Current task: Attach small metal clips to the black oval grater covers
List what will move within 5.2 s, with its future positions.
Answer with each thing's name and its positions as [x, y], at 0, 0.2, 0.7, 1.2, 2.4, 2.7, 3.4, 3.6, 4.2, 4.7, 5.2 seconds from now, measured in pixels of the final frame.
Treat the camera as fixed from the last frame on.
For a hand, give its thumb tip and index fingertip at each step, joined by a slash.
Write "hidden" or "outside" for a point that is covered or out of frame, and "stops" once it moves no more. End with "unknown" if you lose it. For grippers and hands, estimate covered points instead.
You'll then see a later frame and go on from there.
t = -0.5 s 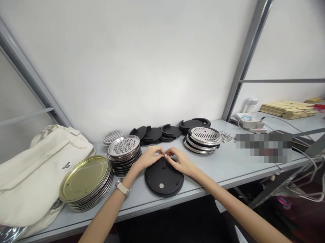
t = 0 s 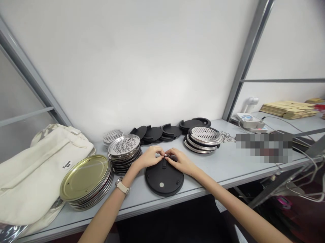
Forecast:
black oval grater cover: [165, 176] [164, 176] [165, 176] [165, 177] [164, 176] [165, 175] [169, 171] stops
left hand: [164, 156]/[165, 157] [166, 158]/[166, 158] [167, 172]/[168, 156] [166, 171]/[168, 156] [166, 169]/[167, 157] [167, 168]/[168, 157] [171, 164]/[170, 154] [171, 164]/[170, 154] [164, 153]/[168, 154] stops
right hand: [167, 158]/[165, 156] [167, 158]/[166, 157] [167, 158]/[166, 157] [170, 156]/[166, 157] [169, 154]/[167, 158] [170, 154]/[168, 158] [173, 153]/[170, 154] [173, 153]/[171, 154] [173, 154]/[171, 155] [173, 153]/[172, 153] [172, 154]/[170, 155]

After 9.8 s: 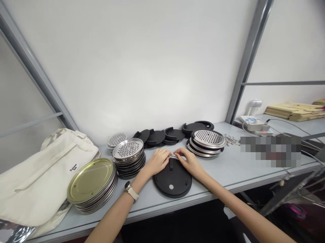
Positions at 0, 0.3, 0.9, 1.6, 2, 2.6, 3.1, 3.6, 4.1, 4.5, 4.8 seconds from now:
black oval grater cover: [172, 178] [172, 177] [173, 176] [171, 167] [169, 165] [169, 165] [171, 168] [172, 172] stops
left hand: [170, 157]/[172, 157] [170, 157]/[173, 158] [167, 154]/[171, 156] [166, 152]/[169, 154] [166, 152]/[169, 153] [164, 151]/[167, 152] [165, 152]/[169, 154] [166, 154]/[169, 155] [166, 156]/[168, 156] stops

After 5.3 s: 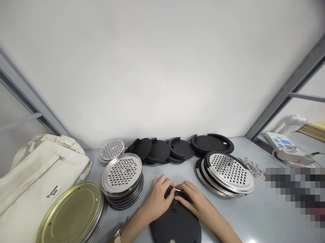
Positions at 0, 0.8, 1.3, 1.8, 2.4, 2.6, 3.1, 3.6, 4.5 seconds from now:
right hand: [178, 196]/[176, 194] [181, 190]/[178, 194] [182, 191]/[177, 191] [175, 213]/[172, 187] [175, 214]/[172, 189] [175, 214]/[171, 187] [175, 214]/[172, 186] [175, 213]/[171, 189] [174, 212]/[170, 189]

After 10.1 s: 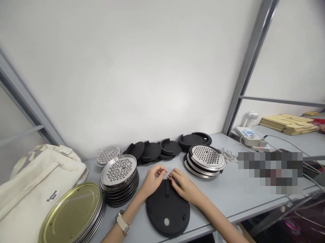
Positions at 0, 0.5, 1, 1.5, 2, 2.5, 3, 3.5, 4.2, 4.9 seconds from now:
left hand: [165, 171]/[167, 173] [163, 173]/[166, 177] [162, 177]/[165, 180] [164, 179]/[166, 181] [167, 178]/[167, 181] [167, 178]/[166, 182] [166, 177]/[166, 181] [167, 178]/[167, 181] [168, 181]/[166, 184] [168, 181]/[166, 184]
right hand: [173, 179]/[170, 182] [172, 181]/[168, 180] [171, 181]/[171, 183] [173, 179]/[172, 181] [172, 178]/[171, 181] [169, 184]/[169, 183] [167, 201]/[165, 181] stops

